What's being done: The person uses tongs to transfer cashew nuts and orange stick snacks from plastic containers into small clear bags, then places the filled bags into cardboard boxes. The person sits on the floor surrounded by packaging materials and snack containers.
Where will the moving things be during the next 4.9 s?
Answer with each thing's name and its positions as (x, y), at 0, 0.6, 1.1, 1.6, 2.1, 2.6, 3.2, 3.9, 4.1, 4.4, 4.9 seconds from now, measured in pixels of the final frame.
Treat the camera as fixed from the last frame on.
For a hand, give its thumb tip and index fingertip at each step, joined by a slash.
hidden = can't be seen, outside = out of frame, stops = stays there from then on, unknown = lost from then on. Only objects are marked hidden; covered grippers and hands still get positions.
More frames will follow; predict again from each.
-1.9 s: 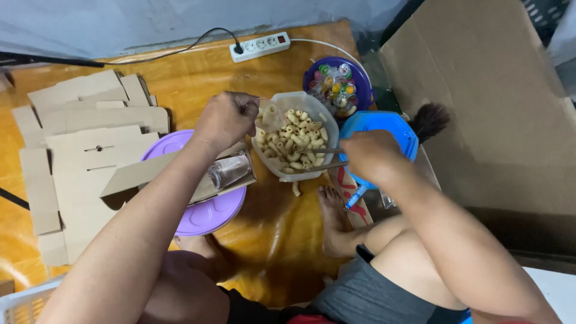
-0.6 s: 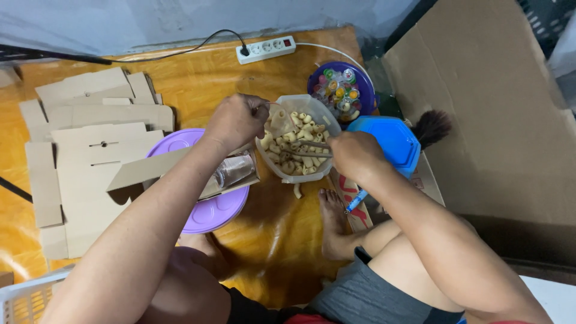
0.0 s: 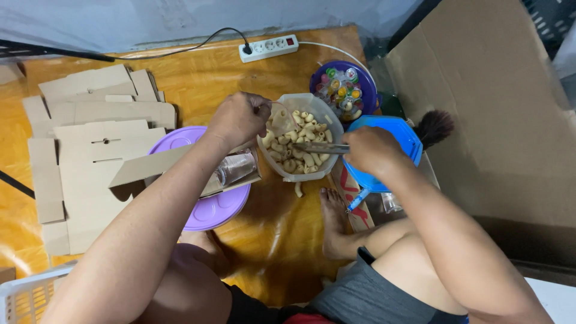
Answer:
metal tongs: (326, 148) (333, 138) (322, 140) (351, 126) (363, 136) (342, 64) (336, 133) (312, 140) (309, 138) (312, 136) (320, 134)
small clear bag of cashews: (279, 119) (279, 119) (279, 120) (277, 119) (276, 120) (286, 100) (279, 102) (339, 228) (344, 217) (334, 203) (317, 182)
left hand: (266, 112)/(275, 114) (265, 111)/(275, 113) (266, 112)/(274, 114) (259, 108)/(269, 122) (258, 114)/(259, 129) (272, 91)/(282, 102) (262, 90)/(268, 81) (327, 220)/(331, 216) (328, 211)/(334, 206) (319, 199)/(324, 195) (304, 180)/(308, 178)
right hand: (348, 158)/(347, 149) (356, 148)/(353, 135) (342, 153)/(339, 138) (378, 143)/(380, 129) (404, 160)/(395, 135) (379, 123)/(380, 98) (352, 146)/(358, 127) (335, 146)/(332, 130) (333, 144)/(329, 127) (337, 141)/(331, 125) (343, 138)/(339, 125)

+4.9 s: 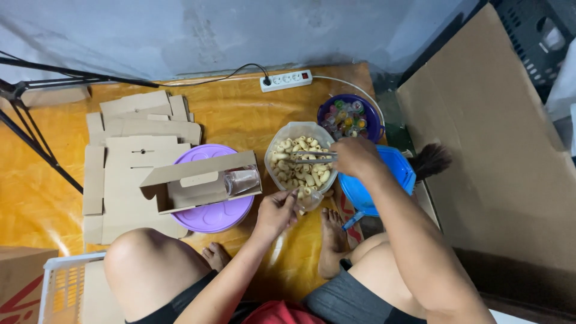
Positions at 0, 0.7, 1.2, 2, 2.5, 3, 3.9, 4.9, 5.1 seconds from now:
metal tongs: (313, 157) (392, 176) (351, 185) (298, 124) (292, 89) (284, 86) (280, 94) (324, 177) (323, 178)
small clear bag of cashews: (308, 199) (305, 172) (309, 173) (315, 169) (302, 172) (294, 168) (301, 163) (259, 130) (267, 124)
left hand: (296, 196)/(301, 195) (289, 166)/(291, 160) (293, 167)/(295, 161) (304, 158)/(312, 165) (314, 193)/(299, 144) (302, 179)/(298, 152) (299, 160)/(297, 151) (247, 124)/(255, 123) (253, 121)/(261, 119)
right hand: (332, 162)/(331, 151) (421, 196)/(413, 174) (385, 211)/(377, 188) (322, 169)/(342, 148) (319, 157)/(320, 149) (313, 154)/(316, 147) (318, 152)/(320, 142) (340, 185)/(349, 176) (337, 189)/(349, 181)

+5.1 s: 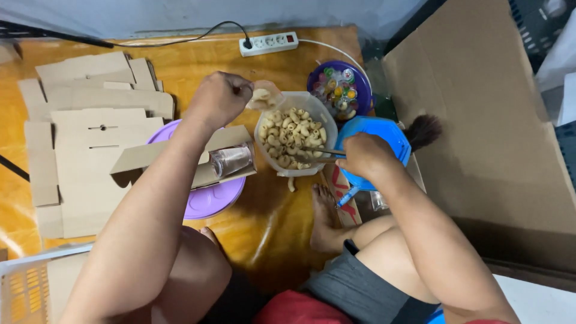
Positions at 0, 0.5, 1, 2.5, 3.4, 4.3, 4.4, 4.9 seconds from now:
metal tongs: (322, 155) (327, 156) (355, 127) (308, 38) (285, 30) (340, 43) (332, 48) (345, 59)
small clear bag of cashews: (262, 95) (270, 107) (276, 108) (278, 120) (235, 144) (270, 159) (263, 169) (190, 190)
left hand: (246, 91)/(255, 88) (256, 98)/(263, 97) (262, 97)/(245, 110) (266, 90)/(267, 103) (205, 114)/(205, 110) (233, 141)/(233, 141) (221, 150)/(223, 148) (156, 199)/(154, 199)
right hand: (338, 167)/(349, 157) (348, 160)/(355, 154) (382, 144)/(385, 135) (307, 108)/(312, 113) (266, 108)/(271, 109) (302, 102)/(296, 114) (295, 111)/(291, 118) (307, 101)/(298, 111)

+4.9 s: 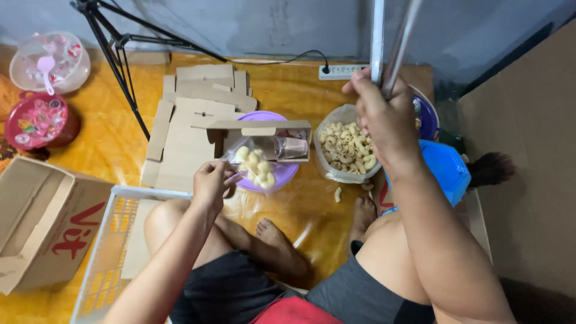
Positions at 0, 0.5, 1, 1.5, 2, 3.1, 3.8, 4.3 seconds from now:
metal tongs: (391, 40) (392, 48) (471, 61) (513, 80) (514, 87) (493, 78) (478, 71) (462, 68)
small clear bag of cashews: (253, 166) (250, 149) stops
blue hexagonal lid: (434, 175) (434, 175) (434, 175) (434, 175) (430, 173) (359, 139) (357, 140) (355, 151)
left hand: (228, 162)/(226, 163) (230, 162)/(227, 151) (263, 173)/(264, 169) (388, 193)/(373, 203) (424, 172)/(385, 178) (340, 138)/(319, 147) (343, 142)/(312, 153) (255, 167)/(258, 175)
right hand: (357, 69)/(350, 80) (364, 82)/(364, 89) (435, 86)/(437, 91) (483, 95)/(490, 107) (492, 97)/(500, 116) (471, 95)/(476, 109) (460, 95)/(463, 106) (447, 99)/(451, 110)

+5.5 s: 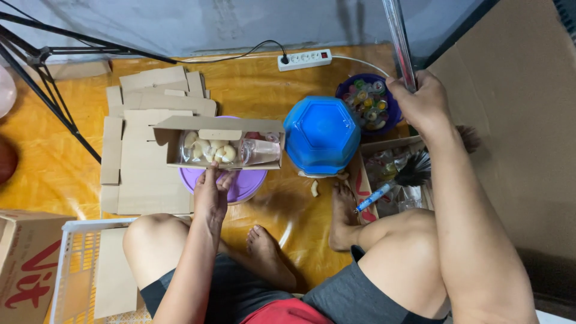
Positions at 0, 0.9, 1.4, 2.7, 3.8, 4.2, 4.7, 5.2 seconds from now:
metal tongs: (400, 40) (437, 45) (441, 44) hidden (404, 229) stops
small clear bag of cashews: (210, 149) (296, 111) (297, 112) (303, 107) stops
open narrow cardboard snack box: (223, 143) (320, 113) (318, 114) (322, 107) stops
left hand: (215, 155)/(216, 160) (304, 122)/(296, 132) (303, 123)/(295, 133) (286, 225)/(280, 224) (260, 246)/(260, 242) (245, 259)/(246, 255) (223, 285)/(226, 280) (270, 260)/(271, 259)
right hand: (397, 80)/(400, 87) (417, 76)/(427, 87) (419, 73)/(422, 76) (490, 248)/(479, 258) (457, 245)/(459, 251) (400, 263)/(406, 264) (397, 267)/(398, 272) (413, 267)/(408, 272)

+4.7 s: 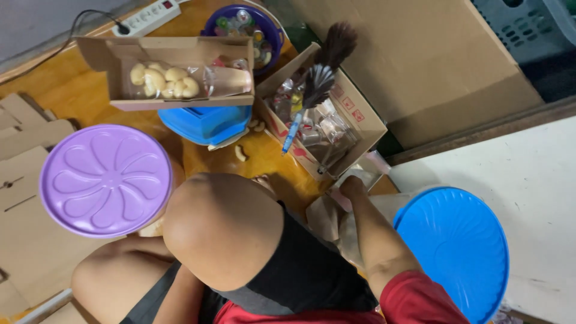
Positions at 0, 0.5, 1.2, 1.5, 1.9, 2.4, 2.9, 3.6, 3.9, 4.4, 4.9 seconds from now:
small empty clear bag: hidden (368, 170) (356, 145) (187, 121) (110, 262) (113, 275) (138, 242) (107, 225) (101, 217) (89, 220) (72, 226)
left hand: (196, 300)/(197, 293) (231, 248)/(232, 246) (213, 227)/(214, 228) (172, 243)/(178, 231) (100, 257)/(89, 247) (82, 262)/(94, 252) (122, 240)/(129, 241) (81, 232)/(99, 211) (88, 227)/(73, 200) (81, 215)/(73, 202) (45, 219)/(54, 216)
right hand: (345, 183)/(348, 187) (355, 177)/(354, 183) (361, 123)/(349, 124) (218, 125)/(219, 104) (76, 250)/(61, 249) (104, 250)/(104, 248) (122, 229)/(134, 228) (102, 227)/(113, 214) (118, 209)/(125, 210) (92, 206)/(96, 195) (297, 94)/(306, 94)

